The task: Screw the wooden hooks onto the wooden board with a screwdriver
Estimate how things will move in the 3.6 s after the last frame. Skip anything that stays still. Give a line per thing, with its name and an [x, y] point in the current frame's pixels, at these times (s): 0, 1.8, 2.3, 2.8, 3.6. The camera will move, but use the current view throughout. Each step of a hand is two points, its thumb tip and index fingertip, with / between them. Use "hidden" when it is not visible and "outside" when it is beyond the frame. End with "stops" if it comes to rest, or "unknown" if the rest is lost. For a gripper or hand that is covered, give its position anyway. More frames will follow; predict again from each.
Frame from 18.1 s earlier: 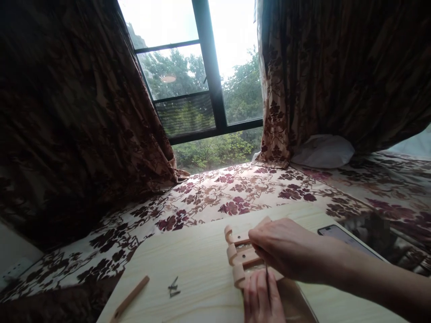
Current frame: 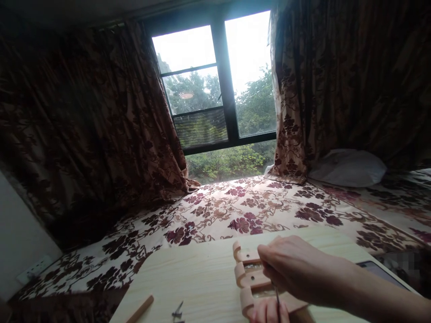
dark-handled screwdriver: [275, 283] [279, 275] [275, 277] [271, 280] [278, 285]

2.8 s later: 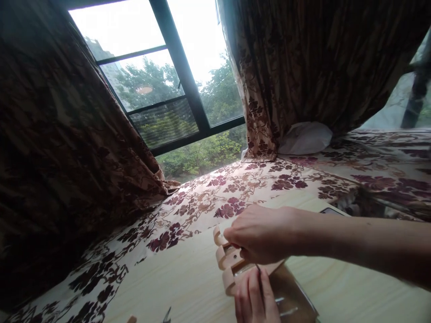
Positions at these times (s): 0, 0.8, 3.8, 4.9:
dark-handled screwdriver: [252, 256] [259, 258] [253, 249] [258, 247]
right hand: [252, 249]/[250, 249] [252, 245]/[254, 244] [258, 251]/[256, 251] [260, 248]/[262, 251]

